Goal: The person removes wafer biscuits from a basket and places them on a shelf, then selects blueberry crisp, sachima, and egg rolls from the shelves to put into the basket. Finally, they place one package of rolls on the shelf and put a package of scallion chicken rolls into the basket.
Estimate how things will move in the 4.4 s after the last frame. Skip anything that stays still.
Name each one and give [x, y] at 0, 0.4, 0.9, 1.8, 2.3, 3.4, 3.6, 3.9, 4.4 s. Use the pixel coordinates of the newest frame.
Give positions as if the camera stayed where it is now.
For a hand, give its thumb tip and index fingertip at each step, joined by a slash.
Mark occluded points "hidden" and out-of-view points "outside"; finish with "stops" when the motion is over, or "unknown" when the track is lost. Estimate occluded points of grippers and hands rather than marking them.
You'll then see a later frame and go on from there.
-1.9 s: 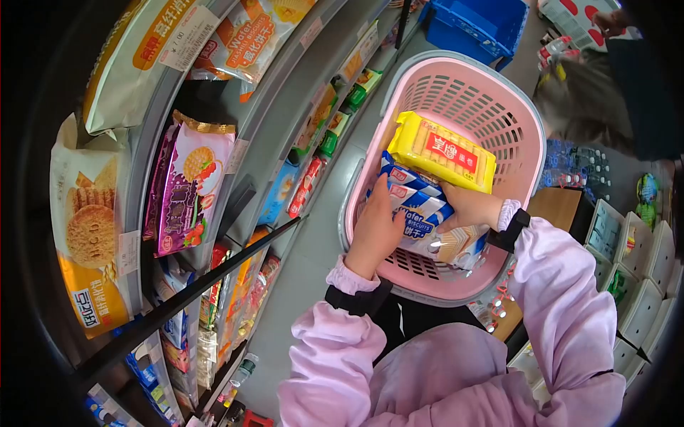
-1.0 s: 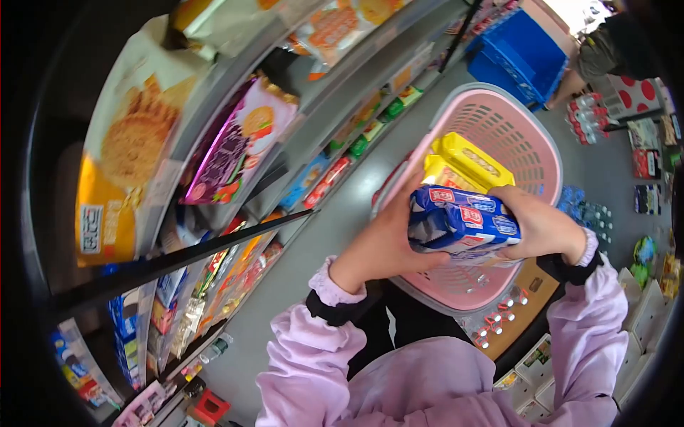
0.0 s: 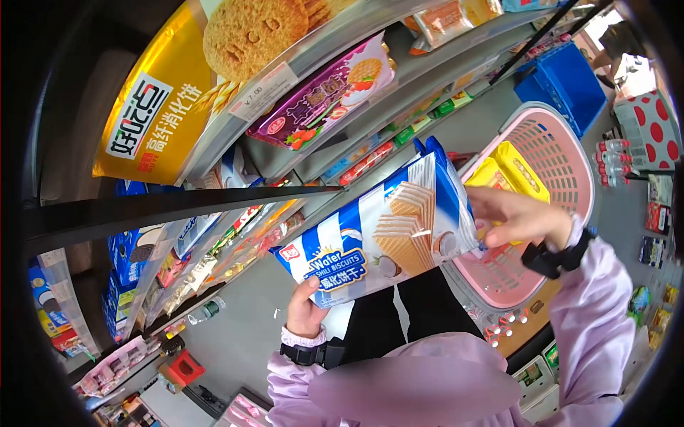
blue and white wafer biscuit packs: [376, 230] [366, 169] [370, 149] [359, 131] [355, 131] [338, 136] [335, 139] [346, 135] [363, 129]
left hand: [315, 280]/[321, 252] [319, 220]/[325, 211] [338, 181]/[342, 176] [300, 146]/[296, 141] [308, 143]/[300, 138] [294, 152]/[283, 153] [292, 150]/[280, 152] [305, 155]/[292, 154] [511, 215]/[516, 191]
right hand: [490, 244]/[452, 194] [411, 156]/[413, 157] [406, 121]/[407, 127] [387, 92]/[389, 99] [369, 88]/[365, 82] [354, 104]/[361, 110] [347, 109]/[356, 114] [357, 119]/[369, 122] [542, 193]/[538, 183]

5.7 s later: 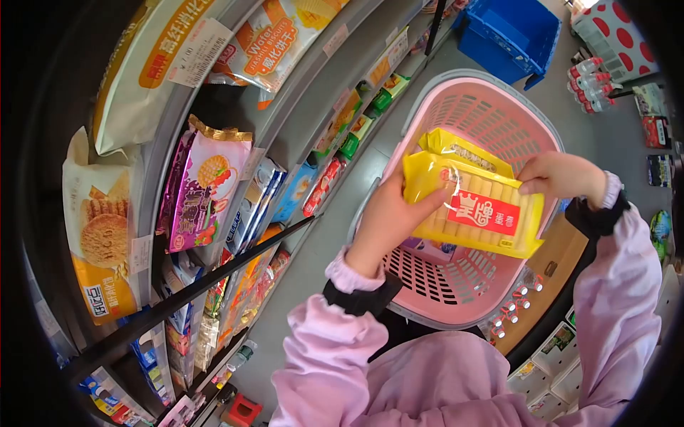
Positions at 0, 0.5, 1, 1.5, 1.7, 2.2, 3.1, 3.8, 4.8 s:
yellow egg roll pack: [473, 206] [361, 137] [329, 104] [325, 94] [316, 95] [311, 91] stops
yellow egg roll pack: [470, 153] [470, 153] [470, 153] [470, 153] [470, 153] [470, 153] [470, 153] [468, 154] [480, 168]
left hand: [442, 195]/[425, 178] [292, 162]/[310, 145] [289, 130]/[307, 128] [286, 122]/[285, 116] [286, 131]/[284, 126] [290, 128]/[276, 123] [289, 147]/[277, 128] [418, 179]/[420, 157] [431, 143]/[464, 155]
right hand: [523, 194]/[525, 187] [441, 49]/[443, 30] [370, 64]/[376, 70] [345, 57]/[350, 59] [327, 51]/[326, 48] [337, 81]/[336, 66] [503, 176]/[492, 165] [505, 168]/[504, 155] [521, 187]/[514, 153]

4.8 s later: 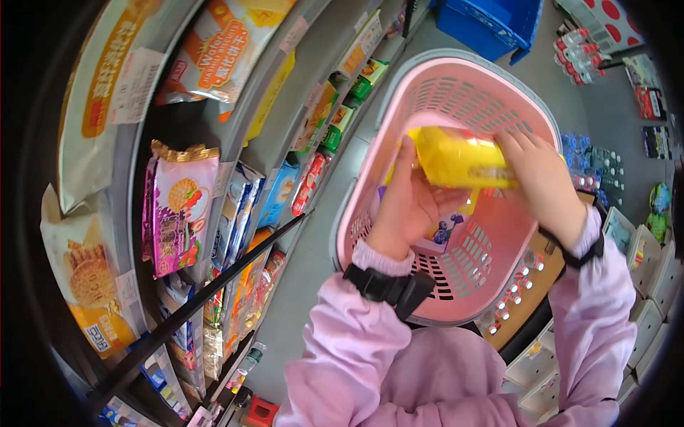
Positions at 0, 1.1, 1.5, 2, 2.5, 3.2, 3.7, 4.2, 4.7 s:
yellow egg roll pack: [465, 158] [303, 110] [293, 99] [272, 99] [277, 93] [270, 96] [270, 96] [270, 96] hidden
yellow egg roll pack: [435, 178] [435, 178] [435, 178] [435, 178] [435, 178] [434, 179] [434, 185] [442, 186] [341, 206]
left hand: [406, 137]/[446, 146] [259, 157]/[263, 146] [253, 141]/[250, 133] [234, 132]/[234, 122] [246, 129]/[237, 122] [418, 232]/[417, 198] [420, 232]/[415, 204] [413, 226]/[404, 198] [336, 237]/[293, 188]
right hand: [513, 177]/[502, 139] [328, 70]/[329, 60] [305, 49]/[299, 44] [267, 56]/[267, 42] [304, 70]/[303, 64] [438, 184]/[436, 159] [446, 187]/[445, 173] [453, 190]/[447, 168] [413, 182]/[342, 117]

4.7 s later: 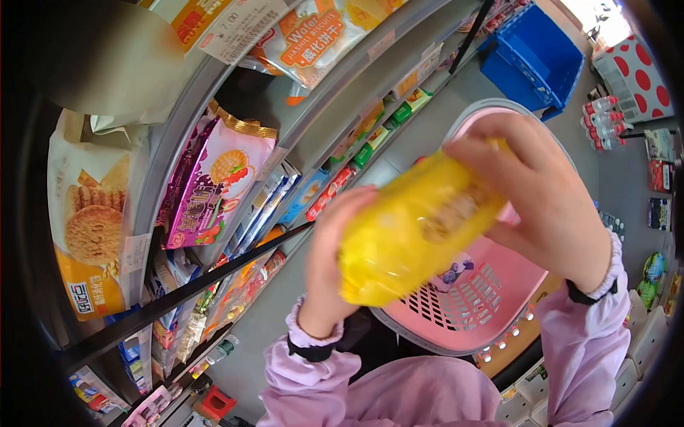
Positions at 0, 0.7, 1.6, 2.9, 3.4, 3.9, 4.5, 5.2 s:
yellow egg roll pack: [422, 222] [361, 120] [343, 112] stops
purple blueberry crisp pack: [454, 269] [454, 269] [454, 269] [463, 243] [487, 323] outside outside [550, 411]
left hand: [396, 251]/[373, 194] [350, 163]/[327, 148] [324, 146]/[309, 137] [450, 264]/[433, 217] [464, 329]/[453, 284] [330, 422]/[331, 390] outside [501, 424]/[498, 409]
right hand: [494, 214]/[468, 145] [407, 89]/[405, 80] [381, 87]/[378, 72] [470, 256]/[462, 225] [509, 322]/[518, 267] [474, 422]/[482, 384] outside [586, 380]/[587, 361]

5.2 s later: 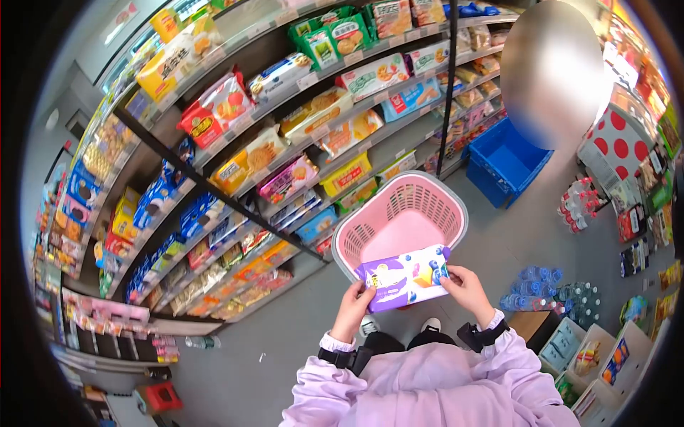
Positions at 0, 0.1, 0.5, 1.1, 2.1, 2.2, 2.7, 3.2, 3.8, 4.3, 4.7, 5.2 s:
purple blueberry crisp pack: [404, 279] [403, 281] [384, 275] [383, 231] [397, 146] stops
left hand: [373, 286]/[376, 284] [370, 291]/[371, 287] [355, 283]/[354, 276] [359, 246]/[353, 237] [383, 159]/[379, 152] [384, 159]/[381, 156] [405, 173]/[398, 166] [374, 285]/[368, 273] [335, 353]/[325, 341] [355, 387]/[342, 375] [303, 414]/[293, 404] outside
right hand: [442, 280]/[442, 270] [437, 283]/[437, 272] [426, 278]/[427, 264] [421, 233]/[420, 220] [411, 138]/[405, 133] [410, 139]/[404, 134] [459, 166]/[452, 155] [408, 280]/[399, 274] [373, 329]/[363, 321] [406, 334]/[395, 328] [349, 369]/[342, 362] [254, 394]/[252, 387]

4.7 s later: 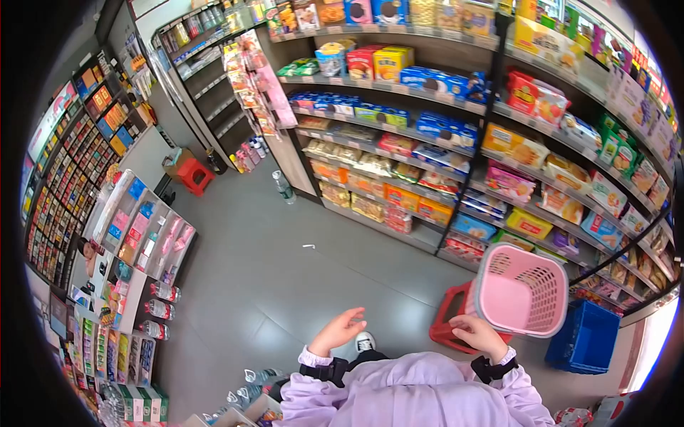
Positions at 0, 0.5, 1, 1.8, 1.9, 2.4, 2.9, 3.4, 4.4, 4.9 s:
orange and clear sachima pack: [329, 172] [329, 172] [329, 172] [329, 172] [329, 172] [331, 171] [327, 173] [313, 209] [447, 254] [512, 290]
left hand: [366, 325]/[363, 309] [268, 286]/[269, 278] [280, 216]/[281, 215] [303, 198]/[305, 196] [303, 201]/[305, 199] [302, 213]/[305, 213] [314, 194]/[317, 197] [300, 204]/[309, 210] [430, 247]/[440, 239] [505, 279]/[510, 280]
right hand: [456, 332]/[453, 322] [352, 269]/[352, 263] [338, 199]/[337, 197] [334, 186]/[338, 174] [332, 180]/[333, 168] [328, 175]/[336, 167] [324, 177]/[329, 168] [311, 207]/[324, 202] [457, 269]/[472, 267] [534, 293]/[528, 299]

